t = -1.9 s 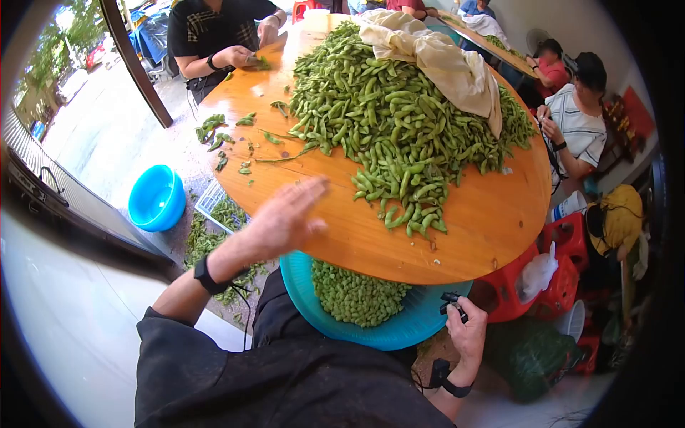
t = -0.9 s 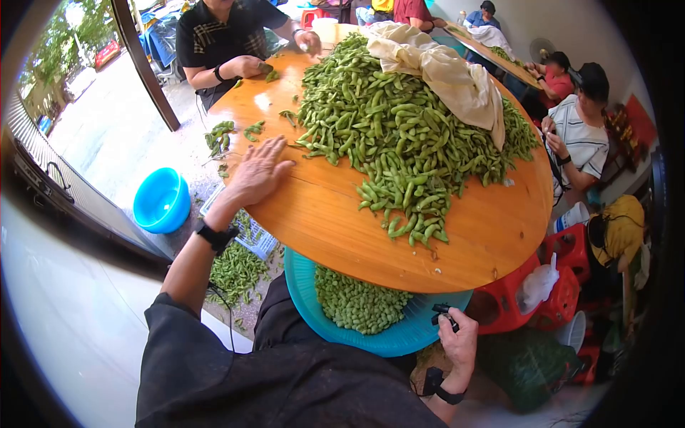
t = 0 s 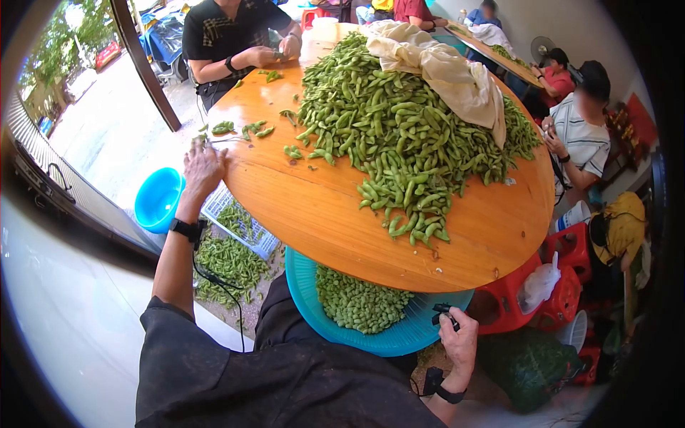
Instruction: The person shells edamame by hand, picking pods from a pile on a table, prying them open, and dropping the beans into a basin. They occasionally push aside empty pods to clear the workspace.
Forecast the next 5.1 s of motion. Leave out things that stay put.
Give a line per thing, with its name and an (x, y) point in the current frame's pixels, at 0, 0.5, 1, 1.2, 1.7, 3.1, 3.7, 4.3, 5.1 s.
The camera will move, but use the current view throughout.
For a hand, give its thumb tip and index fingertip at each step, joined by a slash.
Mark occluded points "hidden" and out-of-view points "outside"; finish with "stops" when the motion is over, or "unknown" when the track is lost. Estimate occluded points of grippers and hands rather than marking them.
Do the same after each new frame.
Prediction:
small black shelling tool: (444, 315) (444, 314) (444, 314) (444, 314) (445, 313) (422, 294) (419, 304) (418, 290) (424, 302)
small bunch of edamame pods: (293, 153) (293, 153) (309, 165) (336, 191) (338, 200) (341, 210) stops
green edamame pod: hidden hidden hidden hidden hidden (419, 302) (413, 293) (407, 285) (410, 298)
left hand: (221, 151)/(209, 140) (265, 136)/(265, 132) (305, 153)/(309, 146) (328, 191)/(338, 189) (338, 187)/(349, 178) (405, 300)/(403, 304) (401, 304)/(408, 287) (402, 295)/(420, 291) (401, 297)/(415, 301)
right hand: (443, 316)/(442, 322) (442, 318)/(440, 317) (443, 317)/(440, 318) (443, 316)/(440, 317) (443, 317)/(439, 316) (426, 301)/(417, 293) (412, 310)/(413, 302) (409, 303)/(413, 293) (418, 307)/(421, 306)

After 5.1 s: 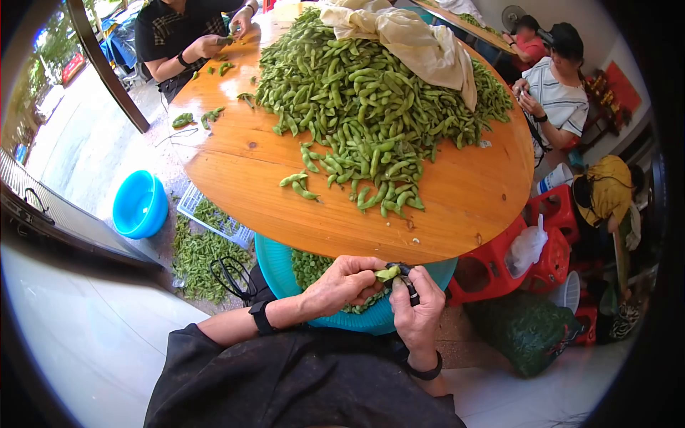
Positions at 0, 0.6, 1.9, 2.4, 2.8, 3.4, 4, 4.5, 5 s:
small black shelling tool: (402, 276) (484, 298) (392, 276) (398, 280) (395, 285) (403, 285) (392, 285) (407, 259) (486, 283)
green edamame pod: hidden (292, 178) (386, 288) (386, 276) (376, 276) (384, 277) (375, 282) (394, 257) hidden
left hand: (377, 273)/(393, 275) (282, 185)/(282, 178) (369, 287)/(377, 288) (385, 283)/(377, 276) (374, 278)/(369, 298) (379, 283)/(374, 292) (379, 286)/(372, 297) (386, 271)/(380, 285) (366, 211)/(367, 202)
right hand: (397, 283)/(399, 281) (482, 298)/(485, 296) (394, 289)/(385, 282) (391, 286)/(393, 283) (385, 290)/(387, 283) (393, 287)/(397, 282) (385, 287)/(392, 284) (398, 263)/(393, 255) (479, 284)/(485, 283)

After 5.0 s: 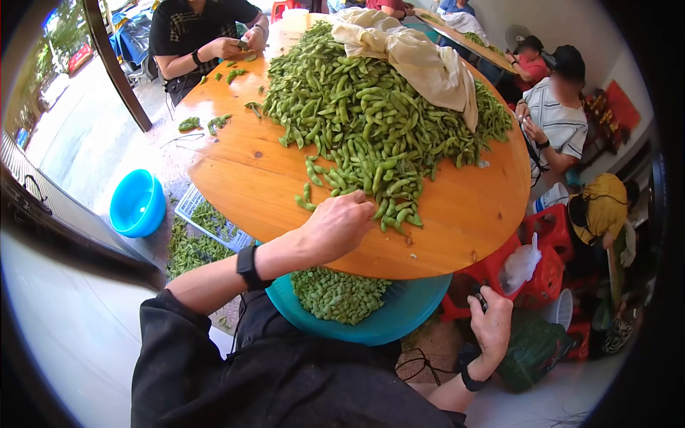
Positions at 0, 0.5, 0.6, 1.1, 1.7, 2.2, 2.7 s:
small black shelling tool: (479, 299) (392, 236) (391, 238) (397, 243) (388, 244) (474, 284) (439, 249)
green edamame pod: hidden (381, 237) (381, 240) (389, 250) (431, 269) (460, 282) hidden
left hand: (367, 226)/(368, 218) (377, 242)/(373, 238) (378, 244)/(373, 241) (385, 243)/(382, 252) (372, 247)/(375, 240) (372, 284)/(390, 271) (378, 212)/(372, 204)
right hand: (473, 299)/(479, 298) (389, 246)/(381, 233) (389, 246)/(381, 235) (402, 250)/(393, 246) (387, 252)/(387, 241) (473, 288)/(472, 281) (442, 257)/(437, 245)

